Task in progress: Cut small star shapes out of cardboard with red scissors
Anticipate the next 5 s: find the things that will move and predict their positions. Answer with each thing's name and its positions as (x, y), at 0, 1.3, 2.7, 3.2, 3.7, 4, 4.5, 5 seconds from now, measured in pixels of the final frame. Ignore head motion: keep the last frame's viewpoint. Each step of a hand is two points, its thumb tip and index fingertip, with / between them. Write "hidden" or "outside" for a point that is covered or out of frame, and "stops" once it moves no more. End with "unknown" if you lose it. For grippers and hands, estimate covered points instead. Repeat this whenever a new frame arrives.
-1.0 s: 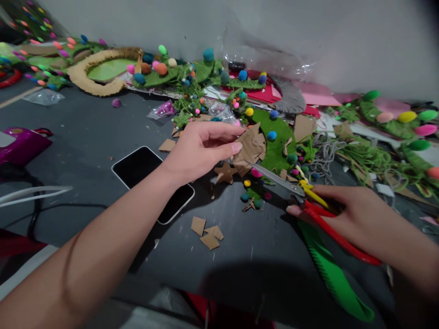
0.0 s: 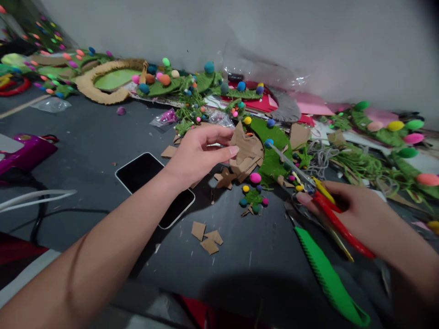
red and yellow handled scissors: (313, 187) (303, 192) (309, 192) (306, 192) (305, 193) (305, 193) (311, 190) (304, 194)
brown cardboard star piece: (245, 147) (253, 155) (249, 143) (249, 145) stops
left hand: (242, 151)/(242, 140) (260, 164)/(251, 155) (251, 151)/(243, 139) (252, 152)/(243, 140) (252, 153)/(245, 142) (253, 153)/(244, 141) (246, 148)/(240, 137) (251, 150)/(244, 139)
right hand: (295, 203)/(320, 211) (281, 206)/(302, 213) (290, 208)/(313, 216) (288, 210)/(310, 216) (288, 210)/(308, 218) (286, 210)/(307, 219) (290, 204)/(321, 217) (286, 214)/(312, 220)

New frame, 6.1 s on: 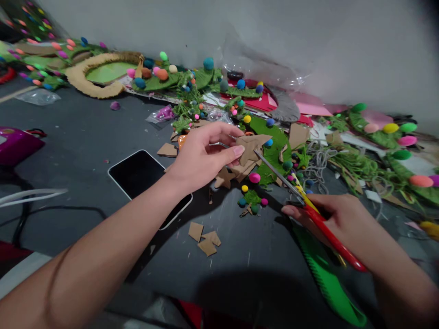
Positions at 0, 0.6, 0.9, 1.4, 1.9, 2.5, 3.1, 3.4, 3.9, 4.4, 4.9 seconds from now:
red and yellow handled scissors: (302, 199) (319, 190) (304, 191) (302, 191) (299, 192) (299, 191) (298, 192) (300, 191) (306, 191) (301, 193) (302, 195)
brown cardboard star piece: (250, 147) (241, 135) (243, 134) (250, 142) (251, 144) (250, 147) (250, 146) (251, 147) (251, 139) (251, 140) (248, 138)
left hand: (248, 151)/(244, 141) (235, 138)/(234, 124) (240, 143)/(234, 129) (249, 153)/(236, 142) (252, 156)/(236, 145) (253, 157)/(237, 146) (252, 158)/(235, 148) (252, 157)/(235, 149) (248, 149)/(240, 135) (249, 149)/(243, 134) (245, 145)/(241, 130)
right hand: (283, 209)/(306, 224) (292, 195)/(322, 214) (285, 199)/(307, 214) (284, 202)/(302, 215) (282, 202)/(301, 214) (282, 204)/(300, 216) (279, 203)/(301, 216) (280, 203)/(308, 220) (288, 198)/(310, 215) (282, 204)/(303, 218) (285, 206)/(308, 221)

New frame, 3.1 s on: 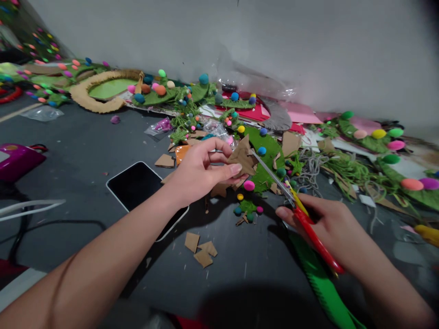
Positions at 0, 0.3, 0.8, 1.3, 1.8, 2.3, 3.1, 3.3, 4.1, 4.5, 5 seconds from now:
red and yellow handled scissors: (292, 199) (294, 198) (300, 198) (295, 200) (296, 202) (305, 200) (296, 199) (296, 199) (296, 197) (295, 199) (294, 201)
brown cardboard star piece: (242, 157) (244, 158) (242, 150) (243, 152) (240, 150) (237, 155) (251, 166) (251, 167) (247, 160) (245, 158) (241, 156)
left hand: (244, 168)/(228, 159) (245, 168)/(228, 160) (240, 160)/(233, 147) (241, 160)/(236, 146) (237, 156)/(233, 142) (233, 158)/(232, 142) (258, 173)/(243, 166) (263, 176)/(246, 168) (251, 166)/(243, 154) (246, 162)/(236, 151) (243, 160)/(235, 147)
right hand: (274, 210)/(296, 223) (275, 211)/(303, 227) (282, 206)/(305, 222) (277, 212)/(299, 225) (280, 214)/(304, 228) (287, 211)/(303, 213) (277, 207)/(289, 216) unknown

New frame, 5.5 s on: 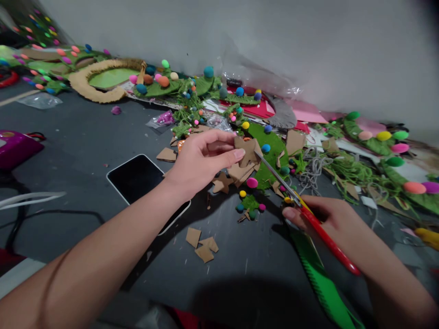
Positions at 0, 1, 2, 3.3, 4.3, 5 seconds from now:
left hand: (248, 155)/(241, 143) (247, 159)/(243, 152) (249, 161)/(238, 154) (246, 157)/(239, 152) (245, 157)/(244, 142) (248, 162)/(244, 150)
right hand: (279, 213)/(302, 224) (278, 215)/(298, 225) (276, 213)/(305, 228) (285, 220)/(318, 234) unknown

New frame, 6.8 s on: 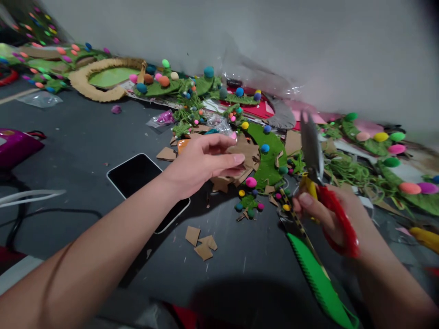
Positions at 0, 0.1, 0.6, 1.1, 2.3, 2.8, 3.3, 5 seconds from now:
red and yellow handled scissors: (317, 179) (340, 170) (351, 177) (358, 170) (300, 191) (298, 194) (299, 195) (299, 198)
brown cardboard star piece: (246, 154) (256, 168) (272, 195) (265, 183) (242, 147) (241, 149) (241, 152) (250, 160)
left hand: (247, 160)/(240, 150) (258, 172)/(248, 162) (273, 200)/(264, 187) (265, 185)/(257, 172) (245, 155)/(230, 152) (246, 157)/(231, 150) (246, 159)/(229, 153) (252, 166)/(242, 158)
right hand: (288, 195)/(305, 209) (290, 192)/(309, 203) (279, 198)/(306, 206) (292, 188)/(314, 198) (290, 204)/(299, 205) (285, 211)/(299, 214) (294, 210)/(300, 212) (281, 209)/(287, 209)

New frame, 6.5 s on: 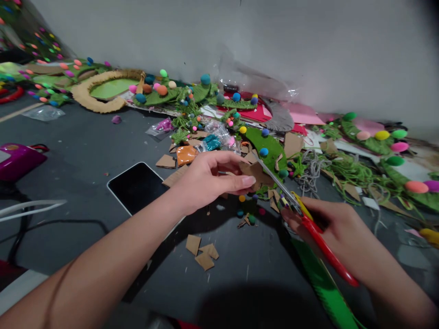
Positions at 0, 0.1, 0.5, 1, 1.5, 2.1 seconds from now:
red and yellow handled scissors: hidden hidden (310, 198) (300, 204) (299, 205) (314, 204)
brown cardboard star piece: (255, 175) (255, 175) (250, 167) (246, 166) stops
left hand: (263, 185)/(251, 172) (263, 185)/(251, 171) (257, 173)/(253, 169) stops

